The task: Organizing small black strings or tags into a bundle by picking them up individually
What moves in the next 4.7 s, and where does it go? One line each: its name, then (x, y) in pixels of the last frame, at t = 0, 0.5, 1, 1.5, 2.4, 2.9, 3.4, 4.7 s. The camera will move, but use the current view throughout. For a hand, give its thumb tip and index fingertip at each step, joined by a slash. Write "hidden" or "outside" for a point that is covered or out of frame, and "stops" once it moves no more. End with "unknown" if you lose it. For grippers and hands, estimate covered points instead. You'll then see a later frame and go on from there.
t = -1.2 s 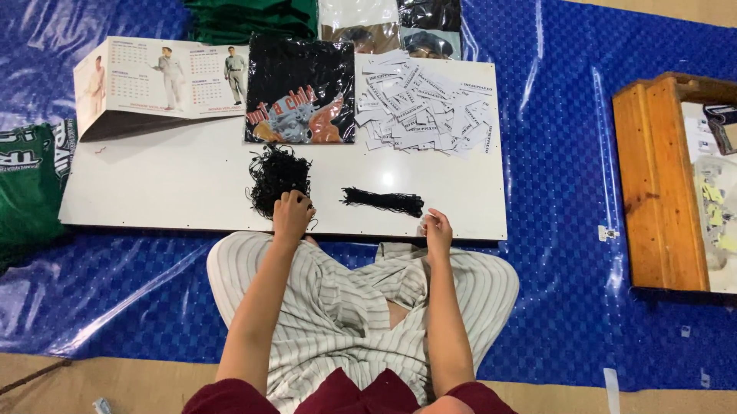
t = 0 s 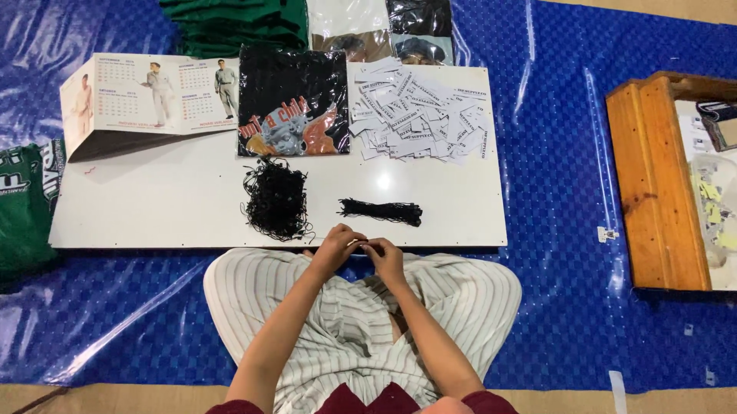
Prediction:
thin black string: (359, 241) (367, 239) (380, 220) (382, 214) hidden hidden hidden hidden
left hand: (363, 243)/(365, 237) (362, 241)/(365, 238) (345, 221)/(346, 219) (348, 210)/(345, 209) (340, 208)/(339, 205) (296, 226)/(294, 224) (297, 242)/(295, 236) (363, 243)/(364, 239)
right hand: (364, 245)/(365, 243) (372, 236)/(370, 237) (419, 221)/(419, 221) (419, 213)/(421, 214) (419, 216)/(424, 217) (417, 219)/(420, 218) (416, 222)/(420, 221) (366, 241)/(366, 238)

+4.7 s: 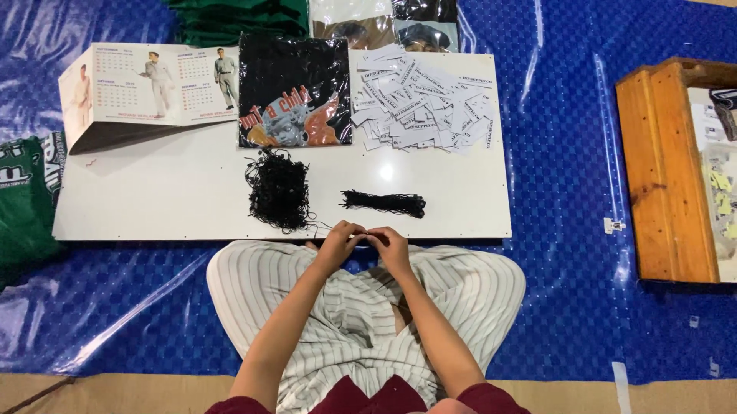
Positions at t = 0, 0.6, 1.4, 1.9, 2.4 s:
thin black string: (343, 231) (373, 215) (384, 203) (385, 200) hidden
left hand: (365, 236)/(366, 231) (338, 215)/(337, 212) (346, 200)/(344, 196) (351, 200)/(351, 198) (324, 196)/(322, 193)
right hand: (368, 234)/(368, 231) (415, 219)/(410, 216) (425, 207)/(424, 203) (423, 203)/(421, 199) (427, 210)/(431, 201)

